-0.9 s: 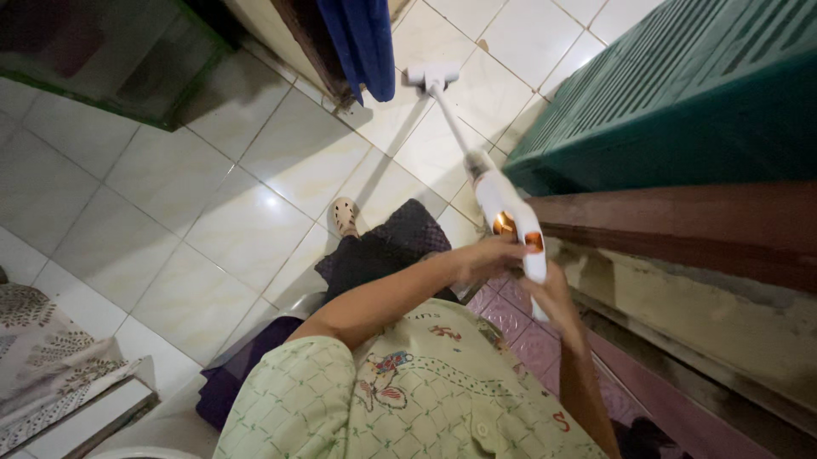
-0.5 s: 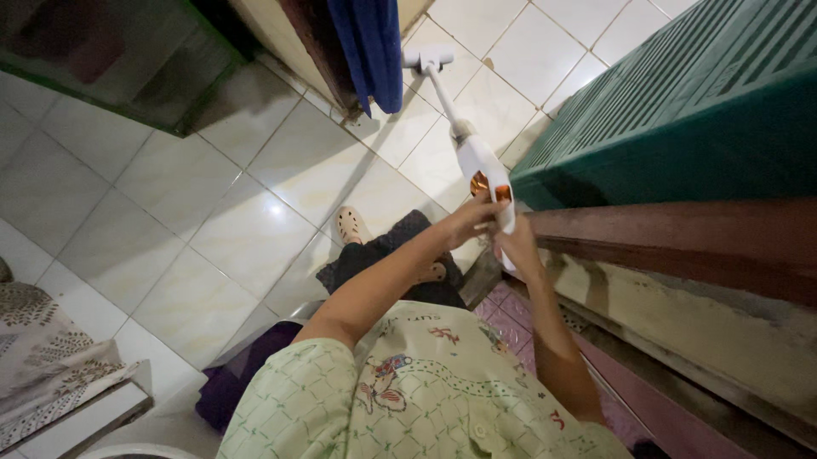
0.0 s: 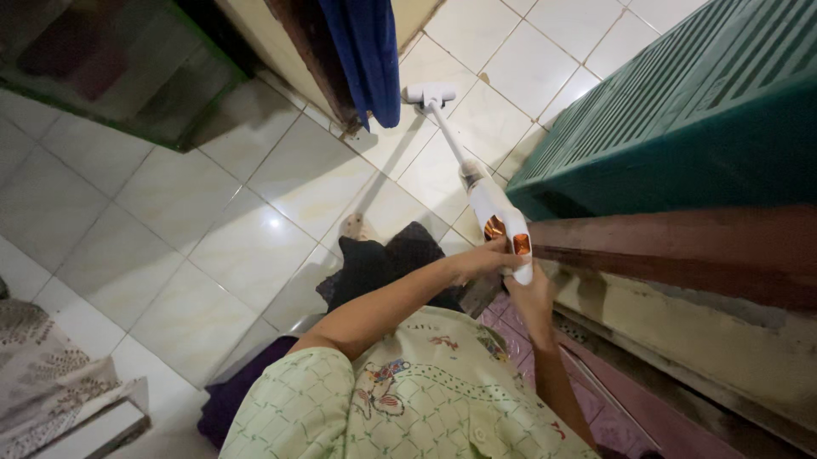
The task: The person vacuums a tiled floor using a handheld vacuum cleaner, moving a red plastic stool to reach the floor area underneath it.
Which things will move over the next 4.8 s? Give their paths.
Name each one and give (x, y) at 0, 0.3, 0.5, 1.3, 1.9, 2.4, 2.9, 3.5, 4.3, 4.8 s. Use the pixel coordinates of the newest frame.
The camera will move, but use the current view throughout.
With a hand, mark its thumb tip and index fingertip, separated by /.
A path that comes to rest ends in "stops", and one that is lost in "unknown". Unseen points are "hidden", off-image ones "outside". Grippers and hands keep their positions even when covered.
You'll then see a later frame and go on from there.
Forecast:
white stick vacuum cleaner: (483, 194) (470, 145) (463, 111) (476, 8) (539, 3) outside outside outside outside outside
left hand: (525, 261)/(527, 252) (505, 204)/(507, 196) (495, 165)/(495, 165) (486, 47)/(487, 60) (510, 36)/(514, 23) (638, 5)/outside outside outside outside outside
right hand: (509, 273)/(517, 259) (482, 220)/(497, 205) (469, 187)/(485, 171) (488, 58)/(472, 72) (546, 64)/(550, 76) outside/(653, 32) outside outside outside outside

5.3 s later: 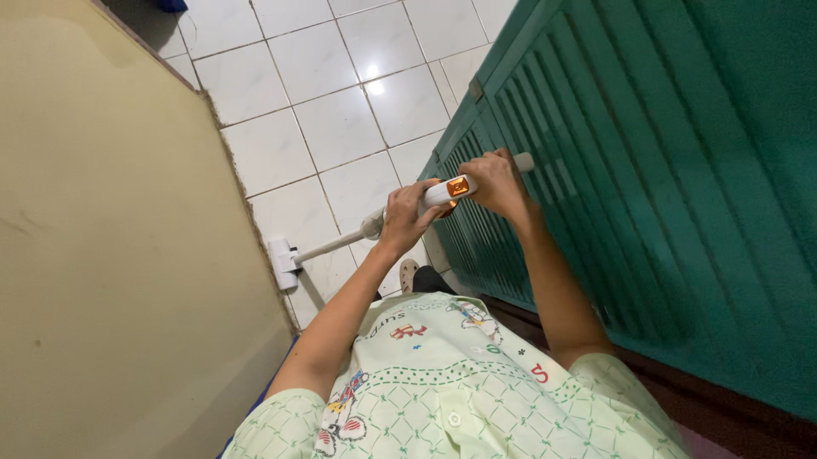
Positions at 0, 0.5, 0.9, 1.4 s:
right hand: (466, 190)/(466, 178) (464, 197)/(463, 185) (464, 204)/(462, 188) (456, 233)/(442, 174)

